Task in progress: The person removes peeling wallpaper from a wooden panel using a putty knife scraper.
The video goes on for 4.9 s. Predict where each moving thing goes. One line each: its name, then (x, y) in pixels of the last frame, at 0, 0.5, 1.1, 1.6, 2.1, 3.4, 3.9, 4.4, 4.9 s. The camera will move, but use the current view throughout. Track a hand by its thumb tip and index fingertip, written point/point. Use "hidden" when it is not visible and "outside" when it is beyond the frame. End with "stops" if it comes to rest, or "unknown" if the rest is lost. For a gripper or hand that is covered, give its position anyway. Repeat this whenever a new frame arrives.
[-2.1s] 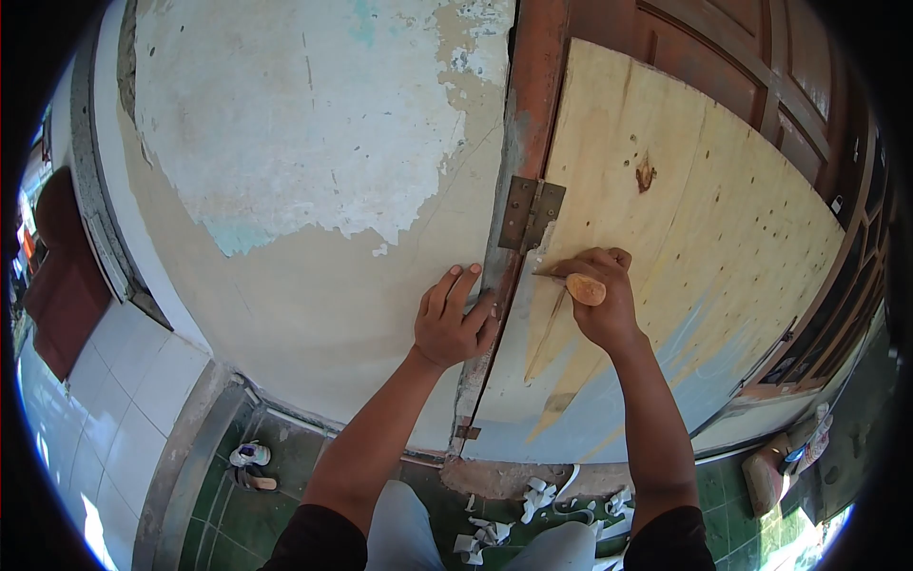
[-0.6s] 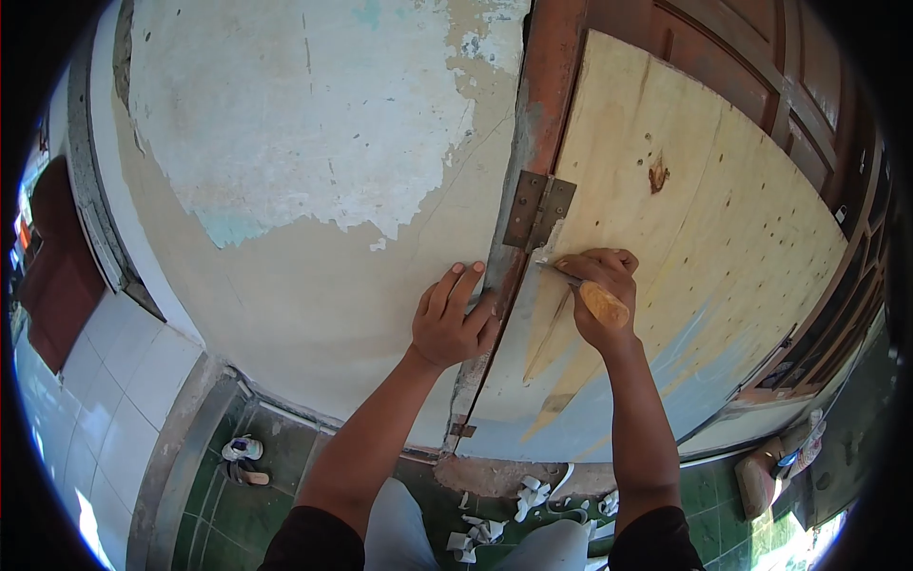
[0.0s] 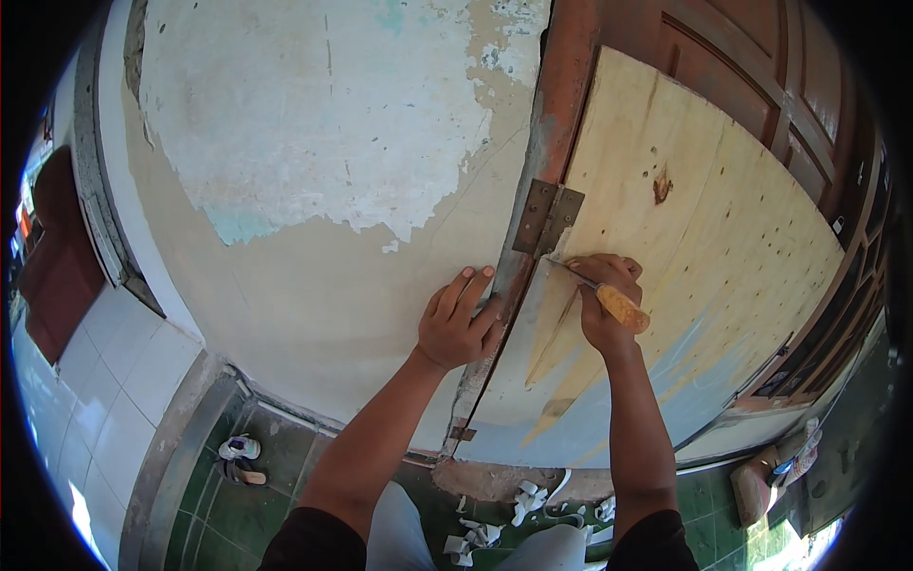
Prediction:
putty knife with wooden handle: (601, 293) (650, 267) (651, 255) (642, 255) (643, 253) (595, 271) (651, 243) (657, 239) (660, 242)
pale blue and white wallpaper strip: (526, 313) (526, 313) (547, 314) (556, 306) (542, 323) (544, 301) (561, 291) (555, 323) (541, 371)
left hand: (490, 313)/(494, 301) (495, 311)/(500, 296) (549, 278)/(553, 270) (538, 279)/(553, 270) (521, 343)/(530, 334) (531, 296)/(538, 281) (532, 294)/(547, 283) (519, 331)/(529, 328) (498, 400)/(506, 395)
right hand: (587, 286)/(575, 267) (605, 267)/(606, 263) (618, 260)/(622, 261) (611, 261)/(618, 261) (612, 262)/(621, 266) (574, 281)/(585, 283) (614, 254)/(623, 258) (621, 250)/(624, 250) (620, 251)/(622, 249)

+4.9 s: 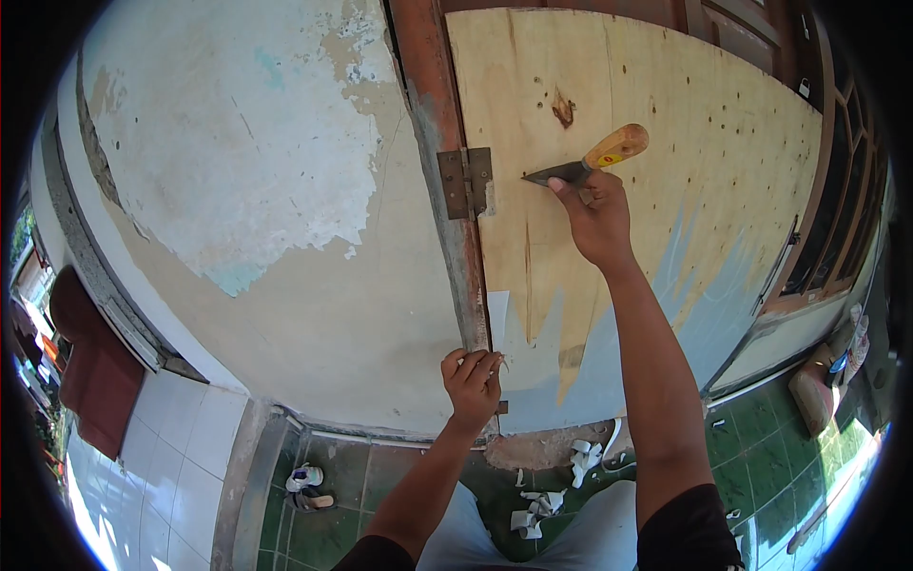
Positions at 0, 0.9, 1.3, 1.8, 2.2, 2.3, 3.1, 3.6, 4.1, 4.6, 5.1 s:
putty knife with wooden handle: (588, 163) (591, 165) (591, 165) (588, 164) (588, 164) (589, 171) (537, 340) (533, 340) (531, 350) (613, 330) (633, 282)
pale blue and white wallpaper strip: (496, 320) (504, 369) (509, 371) (507, 366) (506, 363) (503, 361) (481, 360) (483, 361) (489, 361) (496, 359) (501, 367)
left hand: (495, 362)/(498, 355) (500, 442)/(501, 436) (513, 484)/(514, 483) (511, 391)/(491, 386) (508, 369)/(494, 374) (513, 365)/(500, 370) (513, 368)/(501, 376) (512, 367)/(503, 378) (507, 356)/(512, 361) (510, 347)/(512, 357) (511, 357)/(515, 368)
right hand: (549, 186)/(554, 183) (552, 186)/(556, 182) (551, 183)/(557, 183) (550, 183)/(554, 183) (550, 184)/(555, 185) (549, 197)/(556, 194) (527, 343)/(524, 340) (529, 345)/(523, 341) (536, 352)/(528, 346) (586, 334)/(587, 331) (600, 293)/(601, 284)

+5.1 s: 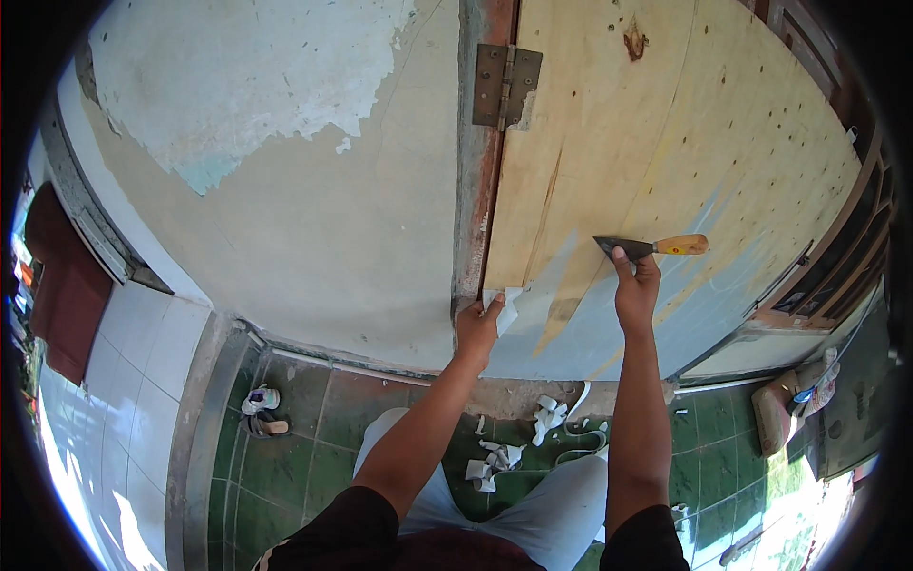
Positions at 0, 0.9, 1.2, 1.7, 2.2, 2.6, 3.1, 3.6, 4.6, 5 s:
putty knife with wooden handle: (653, 247) (653, 251) (652, 253) (651, 252) (632, 227) (635, 226) (626, 232) (622, 236) (665, 223) (666, 224)
pale blue and white wallpaper strip: (504, 308) (499, 330) (485, 372) (518, 461) (511, 443) (526, 447) (518, 440) hidden hidden hidden
pale blue and white wallpaper strip: (546, 281) (546, 281) (546, 281) (546, 281) (546, 281) (546, 281) (546, 281) (546, 281) (573, 251) (571, 263)
left hand: (501, 297)/(503, 310) (498, 348)/(499, 355) (494, 409)/(489, 418) (505, 462)/(504, 453) (519, 466)/(519, 461) (520, 465)/(517, 464) (519, 476)/(518, 473) (521, 470)/(516, 467) (581, 225)/(577, 238) (564, 271)/(563, 282)
right hand: (616, 249)/(618, 239) (616, 250)/(617, 239) (615, 249)/(617, 241) (614, 250)/(616, 240) (605, 232)/(611, 228) (604, 232)/(607, 229) (601, 236)/(604, 233) (596, 240)/(603, 238) (627, 224)/(623, 215) (627, 224)/(622, 215)

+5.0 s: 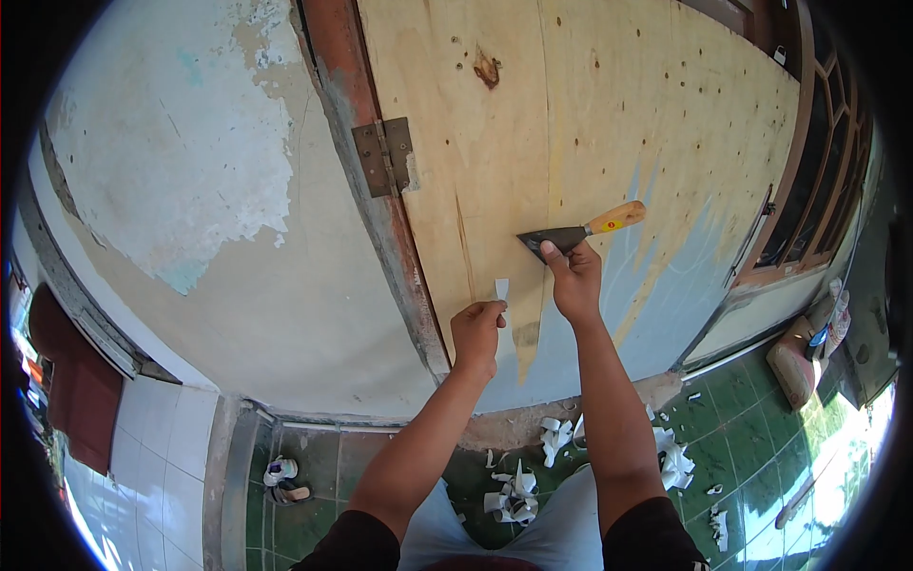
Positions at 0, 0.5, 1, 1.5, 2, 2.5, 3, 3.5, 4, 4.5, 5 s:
putty knife with wooden handle: (586, 230) (583, 232) (581, 233) (579, 234) (577, 233) (577, 237) (579, 239) (577, 239) (560, 256) (516, 315) (514, 318)
pale blue and white wallpaper strip: (501, 294) (495, 336) (495, 365) (496, 347) (501, 356) (503, 390) (506, 436) (506, 469) hidden hidden hidden
left hand: (503, 302)/(504, 312) (494, 369)/(498, 379) (493, 422)/(495, 429) (500, 459)/(486, 442) (500, 359)/(498, 371) (502, 415)/(498, 429) (501, 481)/(495, 492) (487, 536)/(483, 534) (512, 497)/(513, 496) (517, 501)/(518, 500) (520, 440)/(521, 432)
right hand: (545, 242)/(540, 235) (541, 244)/(540, 234) (542, 243)/(539, 236) (538, 245)/(536, 239) (537, 244)/(534, 237) (536, 249)/(536, 238) (537, 251)/(539, 241) (535, 250)/(536, 240) (525, 274)/(528, 269) (502, 316)/(502, 313) (507, 318)/(501, 313)

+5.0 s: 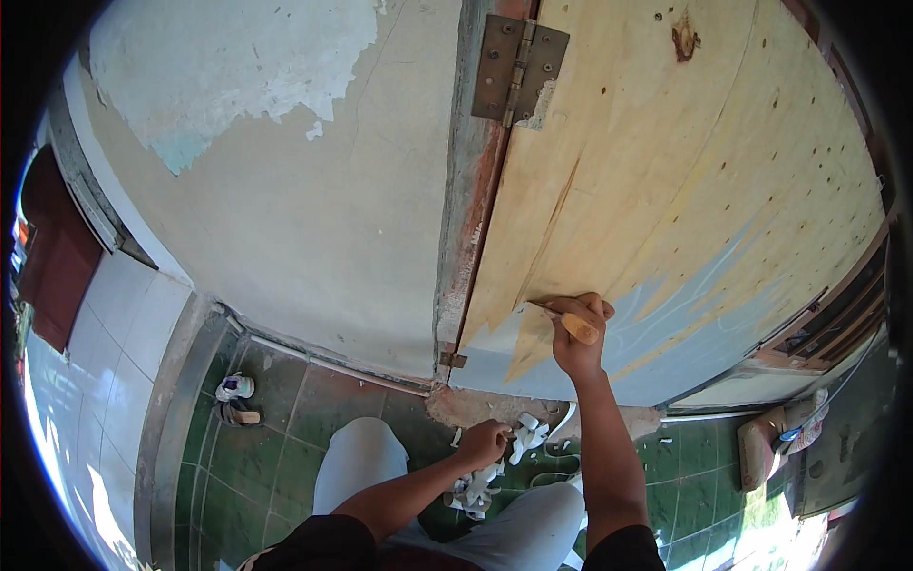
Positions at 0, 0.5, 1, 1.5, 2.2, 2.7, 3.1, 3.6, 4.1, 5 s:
putty knife with wooden handle: (562, 318) (556, 317) (554, 327) (613, 285) (601, 292) (599, 292) (599, 292) (600, 292) (600, 296) (599, 301)
pale blue and white wallpaper strip: (504, 335) (504, 335) (504, 335) (518, 320) (511, 338) (508, 347) (514, 338) (504, 354) (492, 381) (473, 442)
left hand: (504, 438)/(507, 429) (503, 328)/(499, 314) (505, 323)/(500, 314) (524, 306)/(523, 311) (505, 347)/(506, 351) (487, 423)/(476, 414) (526, 333)/(508, 338) (495, 363)/(493, 370) (475, 414)/(471, 423) (443, 517)/(438, 510)
right hand: (553, 315)/(551, 308) (549, 320)/(548, 315) (545, 320)/(544, 316) (580, 294)/(580, 289) (570, 301)/(572, 296) stops

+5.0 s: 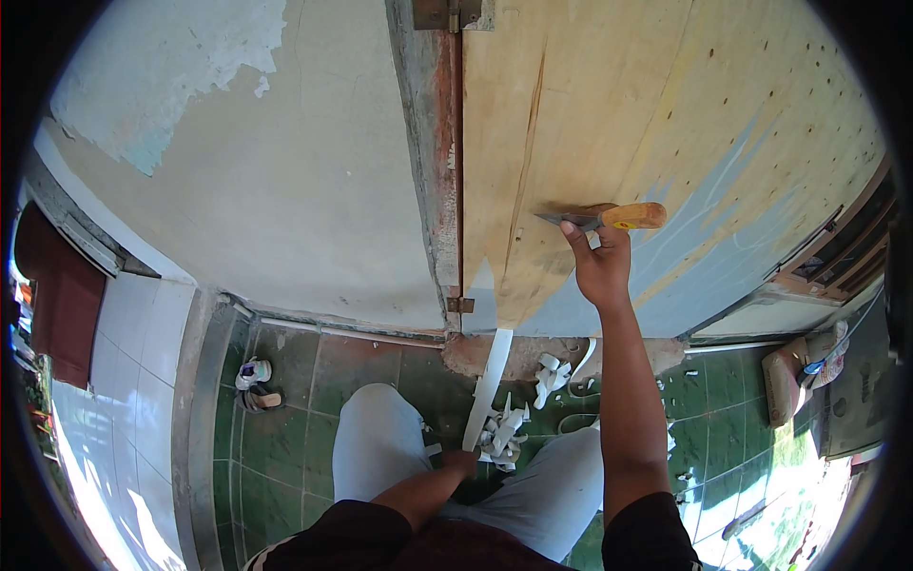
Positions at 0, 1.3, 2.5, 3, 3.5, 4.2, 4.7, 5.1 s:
putty knife with wooden handle: (601, 217) (519, 270) (532, 264) (588, 214) (586, 212) stops
pale blue and white wallpaper strip: (488, 388) (464, 393) stops
pale blue and white wallpaper strip: (482, 288) (482, 288) (482, 288) (485, 268) (483, 296) (485, 300) (477, 319) (474, 356)
left hand: (472, 473)/(467, 465) (497, 458)/(497, 454) (503, 378)/(502, 359) (488, 259)/(490, 268) (482, 317)/(480, 320) (479, 291)/(479, 299) (476, 333)/(471, 340) (468, 391)/(462, 397)
right hand: (564, 224)/(569, 220) (512, 267)/(506, 259) (516, 270)/(515, 264) (560, 216)/(562, 209) stops

